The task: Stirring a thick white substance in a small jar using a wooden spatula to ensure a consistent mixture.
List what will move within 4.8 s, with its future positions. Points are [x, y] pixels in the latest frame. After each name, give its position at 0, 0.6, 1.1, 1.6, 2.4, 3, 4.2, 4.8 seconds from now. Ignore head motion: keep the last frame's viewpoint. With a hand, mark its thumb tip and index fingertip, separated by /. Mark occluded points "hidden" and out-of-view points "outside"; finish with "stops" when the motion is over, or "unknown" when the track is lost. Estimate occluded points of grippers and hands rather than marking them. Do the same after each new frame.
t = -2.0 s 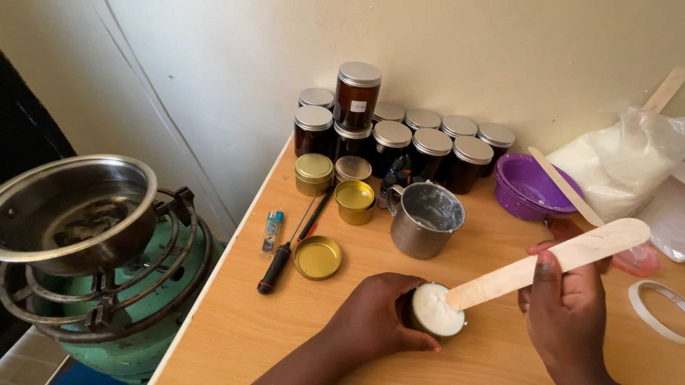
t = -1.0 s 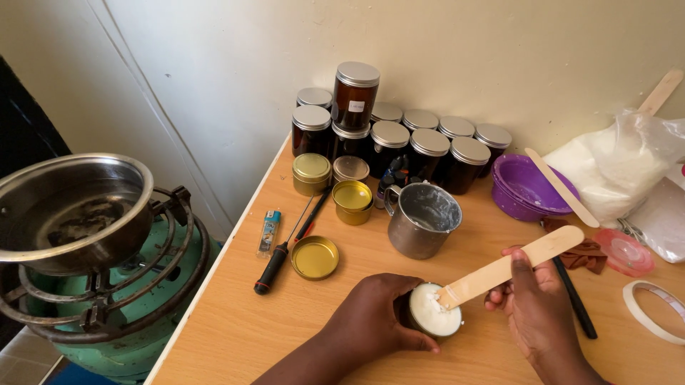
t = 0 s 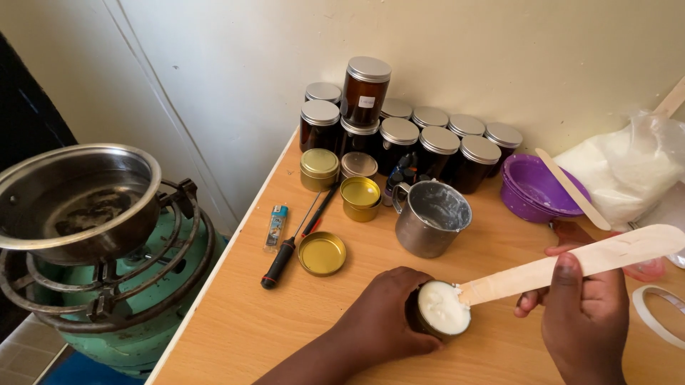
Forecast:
wooden spatula: [570, 264] [557, 261] [548, 260] [540, 261] [574, 263] [564, 264] [535, 261] [521, 261]
right hand: [569, 254]/[552, 255] [557, 249]/[545, 251] [552, 248]/[538, 250] [543, 251]/[531, 251] [577, 253]/[559, 253] [567, 254]/[548, 255] [539, 251]/[528, 250] [530, 250]/[518, 249]

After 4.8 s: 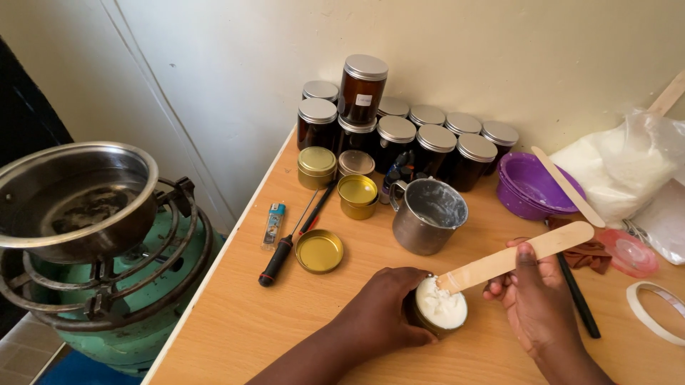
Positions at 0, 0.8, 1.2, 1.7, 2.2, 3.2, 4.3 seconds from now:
small tin of white wax: [439, 305] [439, 304] [438, 304] [438, 305] [435, 294] [447, 169] hidden
wooden spatula: [516, 258] [562, 275] [562, 274] [563, 264] [559, 277] [523, 245] [527, 254]
left hand: [433, 344]/[436, 286] [436, 347]/[425, 269] [425, 339]/[430, 275] [430, 347]/[427, 263] [423, 313]/[436, 264] [421, 169]/[463, 147] [433, 175]/[475, 159]
right hand: [525, 247]/[513, 246] [554, 278]/[539, 269] [561, 276]/[542, 268] [571, 259]/[549, 254] [599, 276]/[601, 248] [524, 249]/[508, 232] [519, 254]/[513, 237]

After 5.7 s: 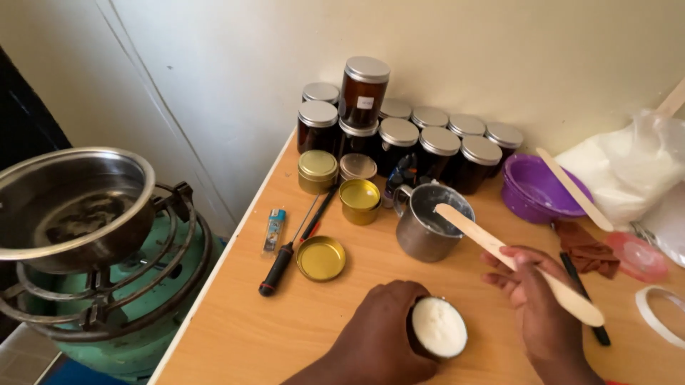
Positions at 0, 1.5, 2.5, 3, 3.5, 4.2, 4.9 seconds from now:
small tin of white wax: [437, 327] [436, 330] [450, 317] [436, 297] [410, 269] [415, 272] [416, 273]
wooden spatula: [519, 264] [555, 255] [574, 267] [559, 270] [475, 329] [456, 327] [455, 323]
left hand: [434, 363]/[429, 304] [427, 371]/[438, 290] [451, 345]/[450, 271] [440, 319]/[434, 260] [416, 285]/[407, 235] [418, 285]/[413, 239] [419, 286]/[414, 240]
right hand: [531, 260]/[520, 254] [592, 252]/[562, 265] [589, 244]/[576, 249] [621, 252]/[593, 252] [522, 383]/[512, 363] [476, 372]/[486, 368] [488, 369]/[481, 366]

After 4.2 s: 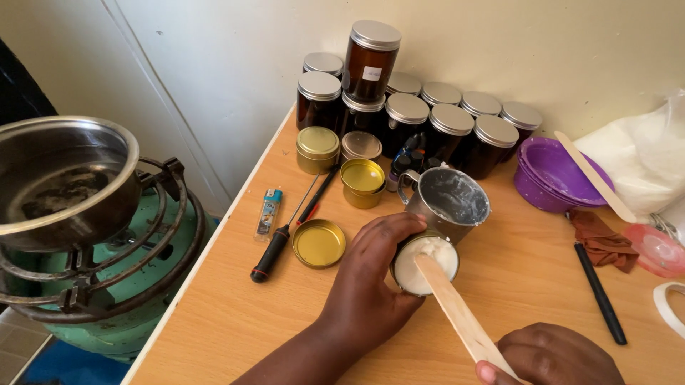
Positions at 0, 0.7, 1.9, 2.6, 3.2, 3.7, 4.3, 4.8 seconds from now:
small tin of white wax: [426, 263] [427, 264] [425, 266] [430, 269] [429, 268] [429, 267] [438, 301] [444, 324]
wooden spatula: [463, 319] [466, 317] [469, 317] [477, 319] [459, 323] [459, 326] [572, 303] [576, 306]
left hand: [429, 277]/[426, 226] [430, 279]/[426, 227] [426, 276]/[427, 229] [424, 279]/[432, 233] [435, 284]/[427, 229] [439, 284]/[424, 226] [434, 338]/[449, 281] [432, 363]/[454, 309]
right hand: [484, 367]/[494, 363] [501, 368]/[494, 366] [502, 369]/[490, 346] [510, 359]/[511, 339] [472, 371]/[475, 376] [490, 383]/[509, 383] [649, 316]/[588, 302] [631, 303]/[597, 287]

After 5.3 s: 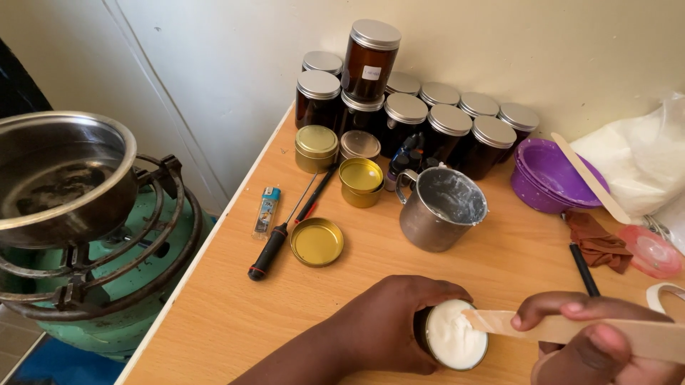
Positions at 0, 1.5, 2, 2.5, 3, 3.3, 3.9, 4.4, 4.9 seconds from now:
small tin of white wax: [454, 334] [454, 333] [456, 315] [455, 312] [451, 304] [445, 297] [435, 291] stops
wooden spatula: [578, 330] [585, 282] [578, 284] [578, 284] [580, 282] [580, 282] [594, 265] [589, 245] [567, 256]
left hand: [437, 360]/[467, 321] [449, 349]/[476, 311] [456, 343]/[466, 274] [463, 351]/[461, 269] [453, 335]/[457, 264] [449, 330]/[447, 258] [439, 333]/[432, 262] [441, 336]/[432, 264] [443, 339]/[433, 268]
right hand: [616, 327]/[577, 318] [624, 254]/[593, 259] [603, 253]/[588, 259] [607, 254]/[588, 257] [610, 253]/[588, 257] [609, 252]/[590, 257] [631, 250]/[610, 252] [618, 245]/[589, 227] [564, 249]/[554, 241]

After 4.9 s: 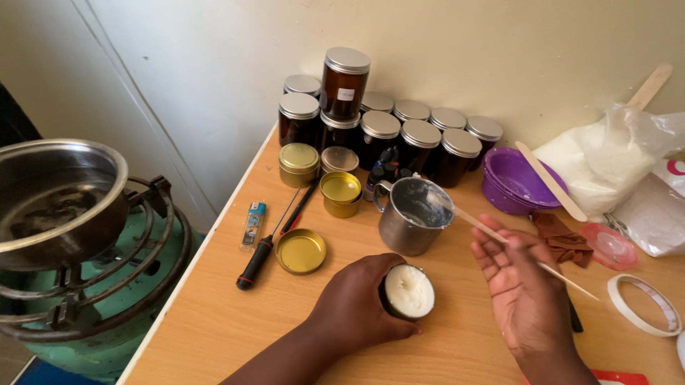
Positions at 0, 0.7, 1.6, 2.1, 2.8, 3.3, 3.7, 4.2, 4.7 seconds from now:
small tin of white wax: [408, 292] [407, 292] [407, 291] [407, 286] [406, 286] [404, 289] [408, 291] [417, 313] [417, 315]
wooden spatula: [519, 250] [516, 248] [509, 246] [513, 249] [528, 247] [527, 243] [531, 246] [543, 280] [533, 244]
left hand: [416, 332]/[406, 269] [419, 335]/[403, 268] [432, 331]/[406, 263] [428, 308]/[405, 259] [427, 310]/[406, 259] [426, 325]/[403, 259] [420, 338]/[402, 258] [418, 362]/[420, 290] [413, 361]/[418, 295]
right hand: [516, 244]/[508, 238] [520, 247]/[509, 238] [536, 262]/[543, 252] [538, 267]/[542, 256] [543, 235]/[543, 240] [565, 228]/[545, 227] [583, 227]/[554, 232] [630, 256]/[575, 244] [567, 202]/[531, 189]

